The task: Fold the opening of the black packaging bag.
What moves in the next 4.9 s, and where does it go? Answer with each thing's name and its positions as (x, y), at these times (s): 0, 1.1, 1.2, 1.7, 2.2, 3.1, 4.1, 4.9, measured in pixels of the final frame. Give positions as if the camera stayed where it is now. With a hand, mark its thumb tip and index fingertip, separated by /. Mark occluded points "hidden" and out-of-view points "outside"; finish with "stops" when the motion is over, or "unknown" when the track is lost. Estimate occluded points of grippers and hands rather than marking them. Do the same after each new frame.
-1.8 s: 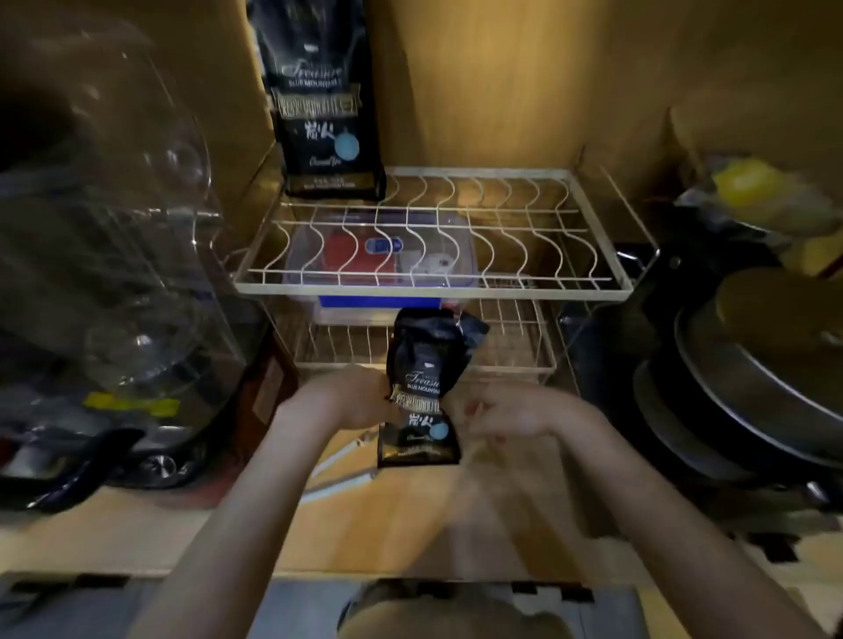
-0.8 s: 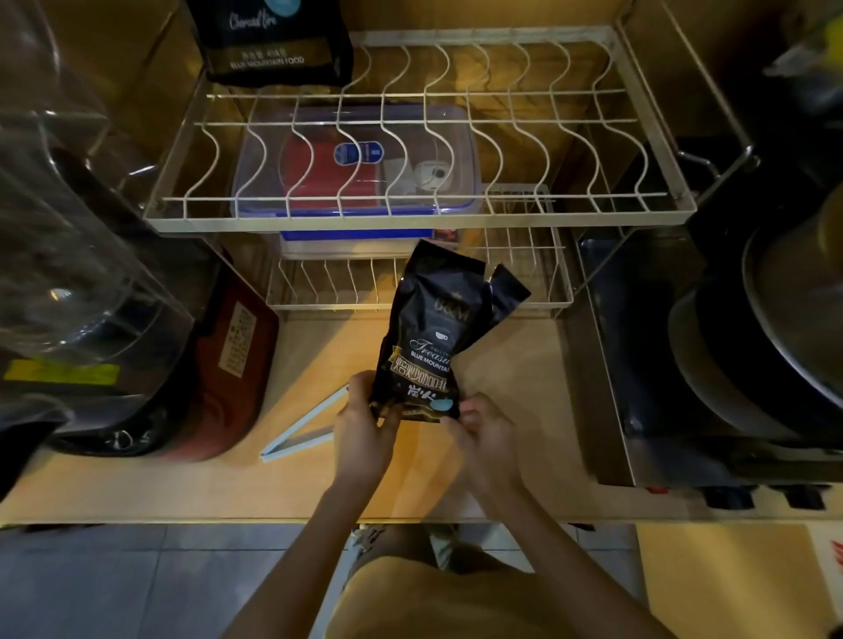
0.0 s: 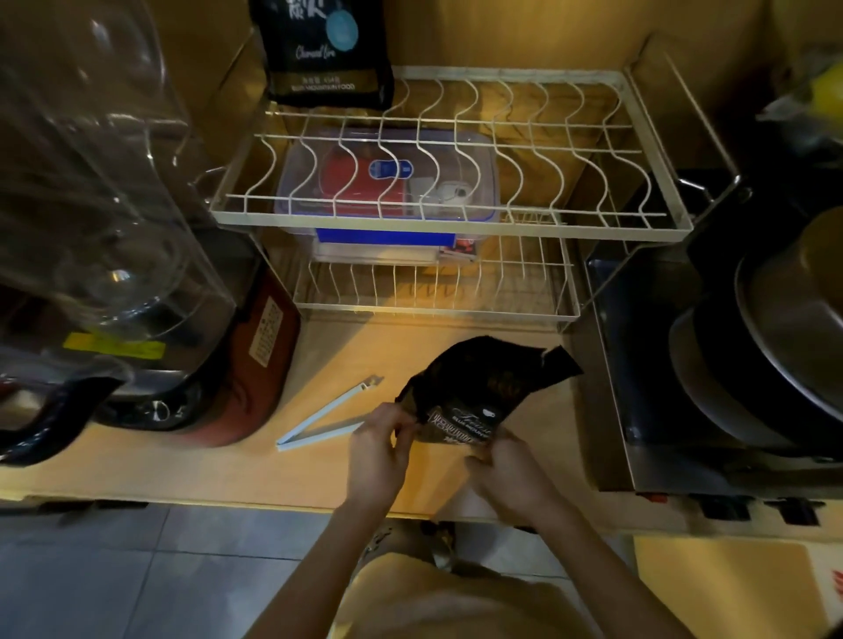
black coffee bean bag: (469, 395) (484, 406) (486, 405) (489, 407) (491, 411) (477, 403) (458, 386) (460, 373)
left hand: (408, 427)/(411, 425) (433, 392)/(435, 377) (428, 380)/(431, 362) (436, 375)/(437, 372) (451, 387)/(455, 364) (438, 377)/(435, 360) (448, 404)/(419, 359) (432, 328)/(443, 322)
right hand: (468, 459)/(469, 444) (458, 350)/(460, 353) (460, 351)/(462, 354) (461, 353)/(465, 356) (457, 361)/(456, 360) (473, 370)/(450, 359) (441, 354)/(420, 330) (510, 370)/(506, 340)

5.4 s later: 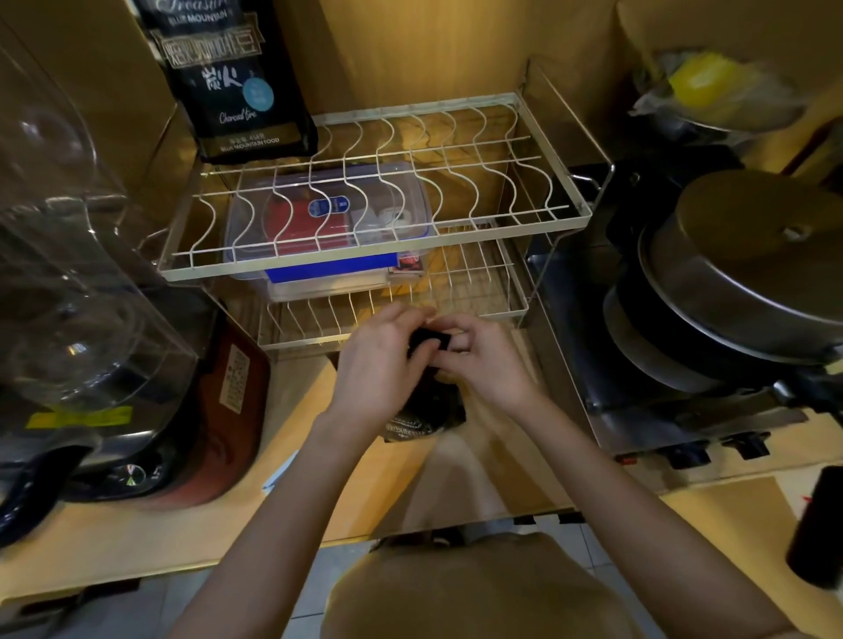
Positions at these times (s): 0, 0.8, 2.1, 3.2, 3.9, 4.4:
black coffee bean bag: (429, 395) (393, 394) (398, 414) (413, 419) (416, 413) (422, 417)
left hand: (438, 337)/(437, 304) (385, 343)/(386, 332) (395, 370)/(398, 357) (408, 372)/(409, 370) (405, 365)/(405, 359) (420, 365)/(421, 361)
right hand: (427, 356)/(422, 327) (429, 420)/(419, 407) (449, 427)/(442, 406) (458, 416)/(452, 412) (469, 439)/(467, 436) (472, 422)/(464, 415)

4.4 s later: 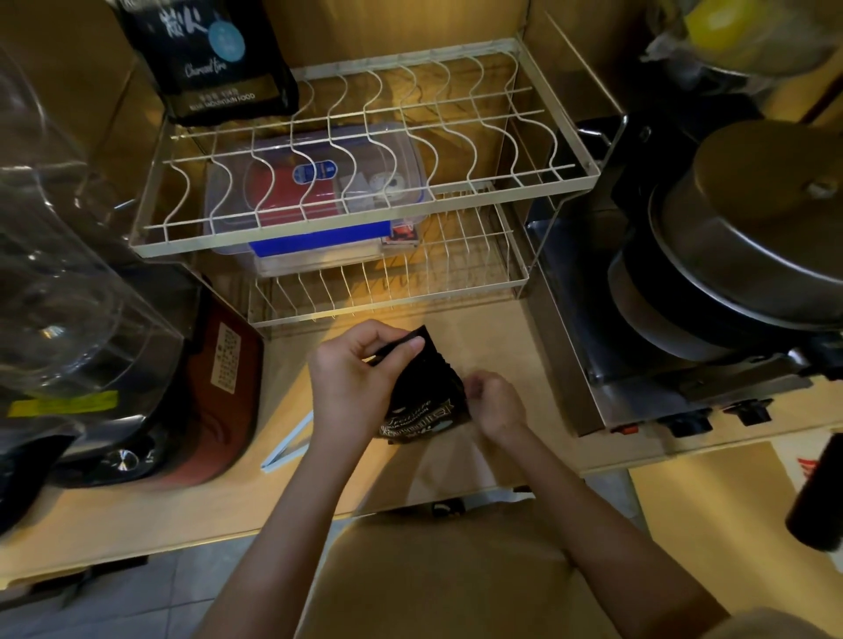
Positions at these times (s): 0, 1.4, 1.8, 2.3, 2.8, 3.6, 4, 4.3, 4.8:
black coffee bean bag: (421, 393) (413, 377) (417, 374) (416, 375) (417, 375) (415, 375) (409, 378) (411, 381) (405, 375)
left hand: (418, 341)/(419, 337) (386, 420)/(387, 389) (383, 406)/(382, 409) (361, 389)/(372, 366) (368, 365)/(382, 361) (368, 374)/(372, 374) (361, 377)/(364, 380) (365, 364)/(363, 381) (367, 354)/(354, 352)
right hand: (472, 396)/(463, 389) (456, 381)/(462, 369) (457, 380)/(461, 372) (455, 385)/(458, 377) (455, 384)/(459, 377) (453, 383)/(454, 375) (448, 384)/(445, 366) (440, 370)/(441, 356) (434, 356)/(444, 328)

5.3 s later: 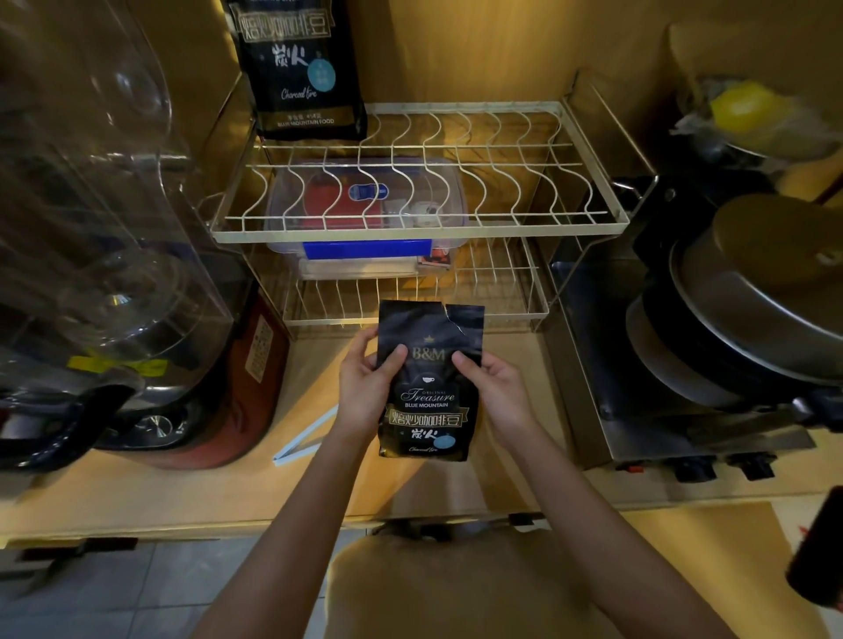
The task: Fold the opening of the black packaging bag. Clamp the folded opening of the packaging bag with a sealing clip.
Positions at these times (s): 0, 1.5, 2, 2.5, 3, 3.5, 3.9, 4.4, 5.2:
black coffee bean bag: (428, 385) (430, 401) (430, 393) (429, 393) (428, 395) (431, 396) (431, 404) (429, 420) (433, 420)
light blue sealing clip: (308, 439) (308, 439) (308, 439) (331, 422) (326, 422) (320, 353) (389, 362) (400, 381) (421, 380)
left hand: (406, 348)/(394, 325) (404, 366)/(409, 356) (406, 352)/(404, 347) (325, 430)/(319, 413) (298, 462)/(294, 453) (295, 386)/(302, 380) (358, 376)/(365, 362) (367, 392)/(382, 361) (387, 401)/(389, 364)

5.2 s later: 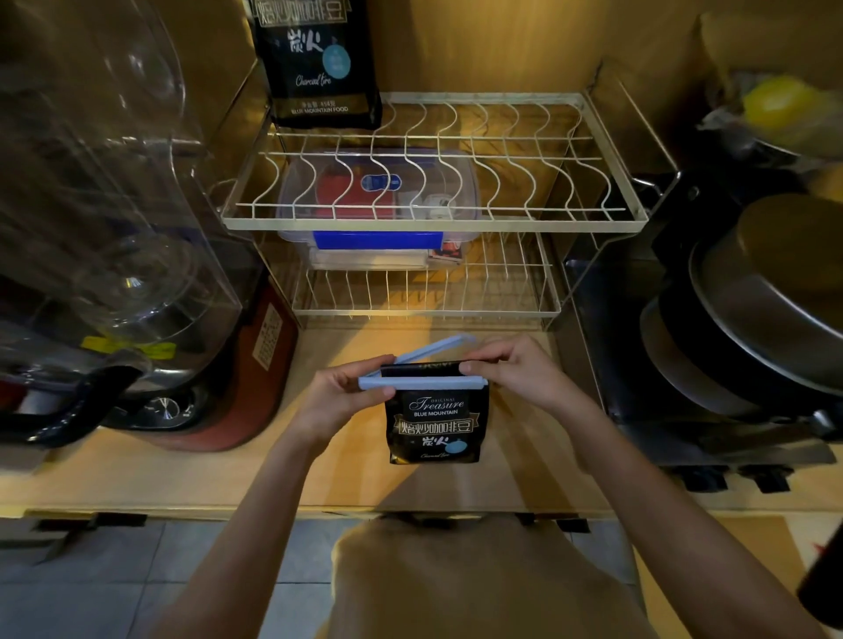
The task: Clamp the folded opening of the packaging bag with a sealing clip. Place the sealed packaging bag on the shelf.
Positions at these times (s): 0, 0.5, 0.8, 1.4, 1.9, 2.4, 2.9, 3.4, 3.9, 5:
black coffee bean bag: (436, 415) (439, 418) (438, 419) (438, 422) (445, 429) (449, 432) (446, 434) (434, 425) (429, 361) outside
light blue sealing clip: (424, 374) (433, 380) (439, 379) (452, 377) (467, 377) (462, 380) (460, 381) (437, 383) (435, 299) outside
left hand: (391, 395)/(394, 358) (415, 391)/(415, 357) (412, 392)/(415, 363) (427, 381)/(429, 349) (473, 377)/(478, 360) (471, 379)/(475, 363) (474, 378)/(476, 357) (417, 482)/(405, 414) (403, 414)/(403, 361) (408, 47)/outside
right hand: (462, 368)/(456, 360) (460, 366)/(455, 360) (473, 387)/(462, 352) (482, 385)/(479, 360) (490, 382)/(483, 357) (490, 381)/(489, 365) (461, 435)/(469, 370) (461, 469)/(458, 404) (459, 414)/(453, 348) (455, 45)/(464, 2)

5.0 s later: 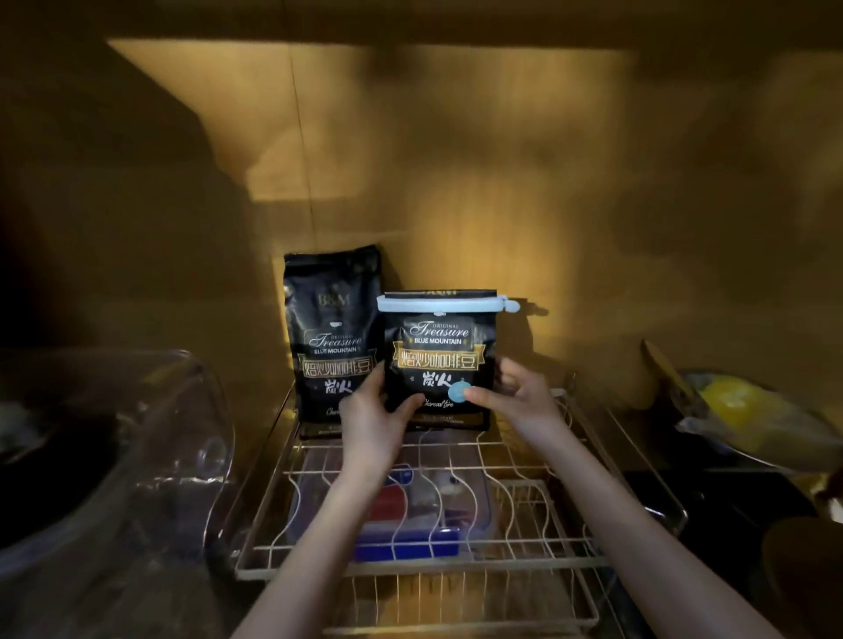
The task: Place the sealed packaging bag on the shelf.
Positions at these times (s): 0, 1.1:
left hand: (423, 396)/(399, 356) (435, 414)/(435, 350)

